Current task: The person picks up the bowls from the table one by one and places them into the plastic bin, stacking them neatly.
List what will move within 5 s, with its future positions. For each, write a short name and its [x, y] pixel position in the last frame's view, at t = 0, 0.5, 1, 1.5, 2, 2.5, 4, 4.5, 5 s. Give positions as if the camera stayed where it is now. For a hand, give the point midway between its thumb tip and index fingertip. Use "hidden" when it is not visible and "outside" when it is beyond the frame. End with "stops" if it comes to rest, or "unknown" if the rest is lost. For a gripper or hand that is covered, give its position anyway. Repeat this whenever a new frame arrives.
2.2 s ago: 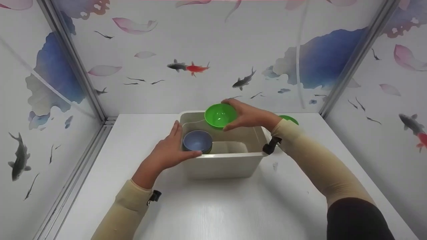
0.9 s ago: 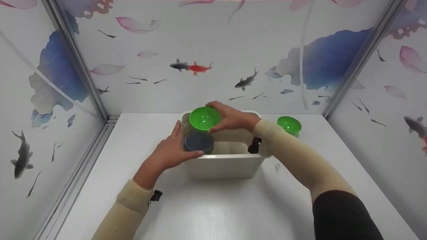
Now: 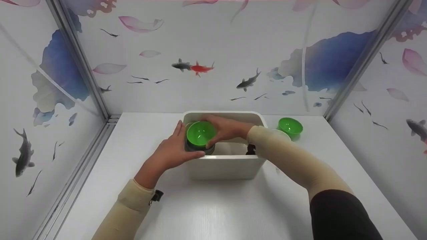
right hand: [206, 135] [206, 138] [204, 139] [204, 141] [203, 142] [204, 142] [257, 125] [275, 130] [280, 135]

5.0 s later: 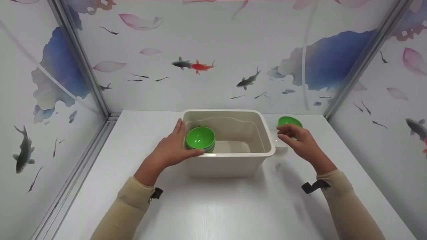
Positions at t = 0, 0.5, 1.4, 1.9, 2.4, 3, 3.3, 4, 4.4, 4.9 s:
white bowl: [279, 141] [279, 141] [279, 138] [277, 138] [277, 137] [277, 137] [277, 137] [280, 135] [282, 132] [286, 128]

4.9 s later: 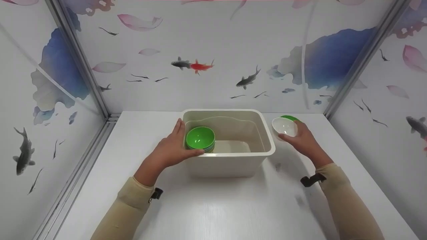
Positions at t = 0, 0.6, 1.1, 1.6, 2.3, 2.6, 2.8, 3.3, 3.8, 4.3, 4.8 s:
white bowl: [284, 127] [285, 124] [285, 123] [284, 120] [280, 117] [278, 117] [276, 117] [268, 117] [262, 117] [252, 115] [245, 113]
right hand: [284, 129] [285, 127] [286, 125] [285, 122] [281, 120] [280, 119] [277, 119] [269, 120] [264, 119] [255, 118] [247, 116]

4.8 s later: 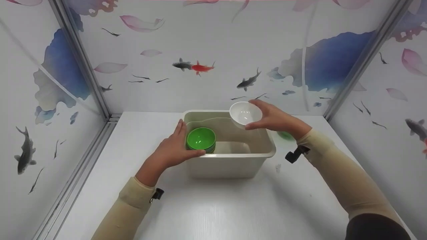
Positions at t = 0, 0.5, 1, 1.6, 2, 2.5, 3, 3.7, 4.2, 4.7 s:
white bowl: [246, 114] [236, 112] [228, 110] [219, 110] [215, 110] [210, 113] [206, 117] [202, 129] [201, 132] [200, 134]
right hand: [248, 117] [239, 115] [232, 113] [222, 113] [219, 113] [214, 116] [210, 120] [205, 132] [206, 134] [205, 137]

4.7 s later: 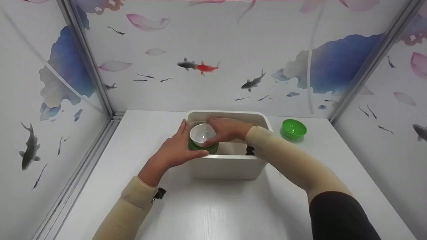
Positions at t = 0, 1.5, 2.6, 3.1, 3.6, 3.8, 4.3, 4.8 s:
right hand: [208, 137] [208, 138] [254, 115] [287, 124] [296, 133] [298, 134] [300, 132] [301, 129]

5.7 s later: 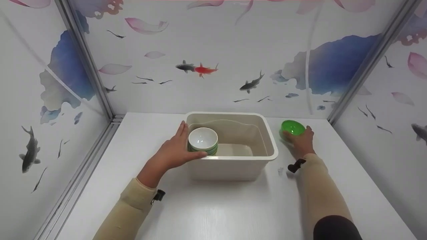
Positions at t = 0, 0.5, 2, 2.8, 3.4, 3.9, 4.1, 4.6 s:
green plastic bowl: [293, 129] [292, 128] [293, 126] [293, 125] [292, 126] [292, 123] [291, 122] [286, 122]
right hand: [299, 130] [296, 130] [295, 128] [297, 126] [296, 126] [296, 124] [294, 123] [289, 121]

